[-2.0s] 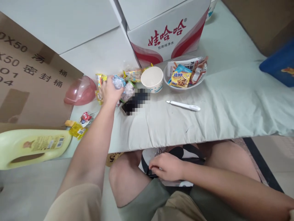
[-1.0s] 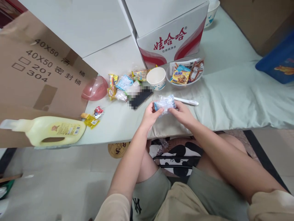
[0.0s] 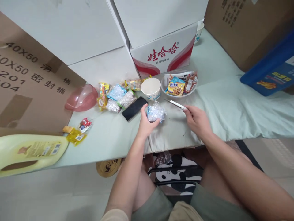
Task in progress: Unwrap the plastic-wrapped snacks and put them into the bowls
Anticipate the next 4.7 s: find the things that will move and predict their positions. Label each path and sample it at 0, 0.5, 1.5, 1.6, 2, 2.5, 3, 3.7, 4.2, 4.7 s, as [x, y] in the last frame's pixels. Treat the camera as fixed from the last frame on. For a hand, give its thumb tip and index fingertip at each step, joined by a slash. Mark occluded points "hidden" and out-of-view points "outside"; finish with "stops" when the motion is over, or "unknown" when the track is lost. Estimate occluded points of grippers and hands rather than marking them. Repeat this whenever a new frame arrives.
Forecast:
small blue snack packet: [156, 112] [144, 112] [161, 118] [163, 114] [163, 114] [160, 117] [165, 121] [169, 69] [164, 82] [168, 82]
clear plastic wrap: [156, 113] [144, 112] [156, 118] [158, 115] [158, 116] [158, 132] [162, 132] [165, 130] [161, 133] [163, 132]
white utility knife: [181, 107] [175, 112] [182, 112] stops
left hand: [159, 120]/[146, 105] [148, 118]/[138, 107] [140, 116]/[137, 115] [139, 118]/[134, 112] [148, 120]/[147, 117] [144, 122]/[137, 113] [156, 121]/[154, 120] [149, 119]/[146, 122] stops
right hand: [183, 110]/[178, 109] [179, 114]/[175, 113] [180, 116]/[177, 115] [187, 115]/[184, 109] [175, 117]/[173, 115] [173, 123]/[171, 116] [170, 127]/[165, 113] [170, 66]/[175, 68] [164, 76]/[174, 79] [164, 73]/[176, 76]

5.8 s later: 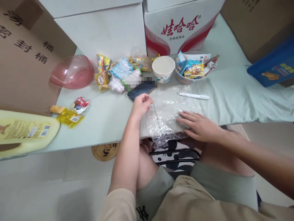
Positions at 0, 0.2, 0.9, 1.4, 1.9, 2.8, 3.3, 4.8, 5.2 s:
clear plastic wrap: [166, 114] [164, 115] [180, 112] [177, 113] [185, 112] [173, 117] [176, 121] [171, 109] [166, 104]
left hand: [153, 99]/[151, 100] [146, 92]/[144, 95] [161, 121]/[161, 123] [159, 118]/[155, 110] [158, 111]/[156, 112] [148, 109]/[146, 109] [155, 110]/[156, 99] [160, 95]/[160, 103] [155, 94]/[154, 98]
right hand: [185, 129]/[176, 120] [186, 136]/[179, 123] [207, 130]/[201, 130] [208, 118]/[203, 123] [215, 107]/[211, 113] [196, 126]/[199, 110] [194, 127]/[194, 110] [187, 108]/[178, 105] [177, 119]/[170, 115]

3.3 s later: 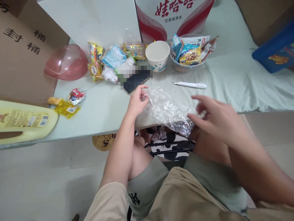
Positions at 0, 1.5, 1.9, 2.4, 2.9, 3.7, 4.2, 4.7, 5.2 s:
clear plastic wrap: [169, 112] [164, 99] [159, 94] [165, 97] [159, 92] [169, 81] [170, 82] [155, 32] hidden
left hand: [148, 100]/[148, 89] [152, 84]/[153, 94] [147, 83]/[146, 88] [151, 87]/[145, 75] [156, 88]/[153, 89] [152, 87]/[147, 87] [166, 79]/[163, 81] [158, 39]/[154, 33] [158, 62]/[159, 64]
right hand: [185, 117]/[186, 99] [180, 98]/[170, 95] [170, 110]/[163, 105] [169, 96]/[167, 85] [168, 92]/[165, 93] [175, 87]/[177, 86] [179, 83]/[177, 78] [180, 80]/[178, 80] [190, 73]/[183, 70]

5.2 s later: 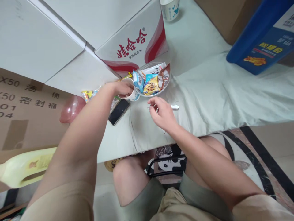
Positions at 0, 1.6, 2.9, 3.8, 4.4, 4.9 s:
pink plastic bowl: [72, 109] [72, 109] [65, 117] [160, 77] [157, 76] [157, 76]
left hand: [132, 95]/[135, 95] [142, 119]/[144, 120] [133, 125]/[135, 116] [140, 127]/[145, 126] unknown
right hand: [152, 108]/[146, 105] [176, 61]/[179, 57] [71, 121]/[73, 122] [156, 98]/[164, 97] [110, 111]/[107, 97] [103, 107]/[108, 99]

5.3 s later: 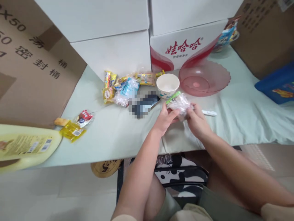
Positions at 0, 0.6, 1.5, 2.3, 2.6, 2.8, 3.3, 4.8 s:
white utility knife: [206, 112] [197, 109] [183, 111] [196, 110] stops
green-edged biscuit packet: [178, 104] [184, 103] [163, 101] [175, 114] [173, 113] [174, 114] [173, 123] hidden
clear plastic wrap: [179, 105] [187, 103] [165, 100] [176, 113] [180, 115] [175, 116] [173, 138] [175, 125]
left hand: [177, 106]/[174, 102] [163, 99]/[174, 100] [164, 101]/[154, 99] [164, 107]/[163, 105] [152, 109]/[150, 103] [151, 108]/[150, 107] [158, 123]/[155, 117] [157, 110]/[158, 113]
right hand: [188, 107]/[183, 105] [199, 111]/[196, 110] [185, 113]/[179, 111] [185, 118]/[178, 112] [201, 109]/[196, 104] [188, 117]/[186, 114] [186, 126]/[182, 123] unknown

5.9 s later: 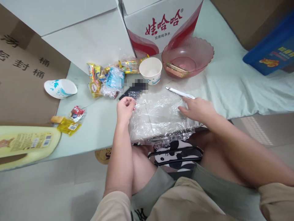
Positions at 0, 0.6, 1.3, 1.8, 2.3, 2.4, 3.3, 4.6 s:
clear plastic wrap: [158, 117] [151, 114] [151, 111] [155, 107] [154, 112] [154, 115] [161, 110] [159, 109]
left hand: [136, 101]/[134, 101] [128, 100]/[118, 92] [129, 110]/[125, 108] [131, 107]/[128, 104] [131, 110]/[128, 106] [133, 111]/[131, 106] [145, 101]/[148, 103] [149, 105]/[141, 98]
right hand: [180, 105]/[183, 103] [170, 121]/[168, 123] [173, 112]/[171, 100] [176, 98]/[178, 98] [176, 106]/[172, 91] [177, 114]/[166, 101] [166, 104]/[171, 103] [174, 98]/[175, 86]

